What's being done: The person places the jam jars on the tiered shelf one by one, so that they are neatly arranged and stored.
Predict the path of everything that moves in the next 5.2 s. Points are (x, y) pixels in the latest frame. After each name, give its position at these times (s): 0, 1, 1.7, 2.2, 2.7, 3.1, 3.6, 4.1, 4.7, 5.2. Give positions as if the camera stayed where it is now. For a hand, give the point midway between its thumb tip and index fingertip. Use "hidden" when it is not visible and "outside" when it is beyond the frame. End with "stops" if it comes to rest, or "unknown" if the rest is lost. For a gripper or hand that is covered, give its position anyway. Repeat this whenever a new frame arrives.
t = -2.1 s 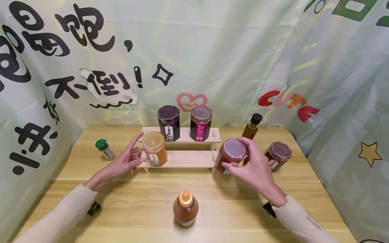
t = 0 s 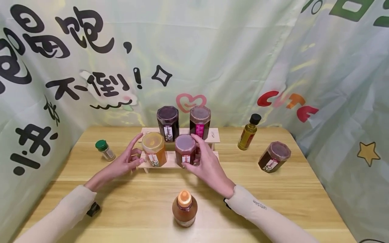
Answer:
right hand: (191, 151) (199, 150) (219, 148) (240, 145) (264, 140) (279, 139) (289, 139) (290, 145) (283, 152) (281, 154)

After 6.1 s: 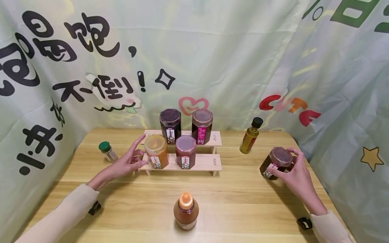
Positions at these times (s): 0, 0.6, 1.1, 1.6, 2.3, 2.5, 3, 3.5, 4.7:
dark brown jam jar: (276, 163) (272, 164) (267, 164) (261, 162) (243, 159) (238, 159) (225, 158) (220, 156) (217, 152)
right hand: (283, 159) (280, 160) (273, 160) (266, 159) (249, 156) (243, 156) (230, 156) (224, 153) (221, 150)

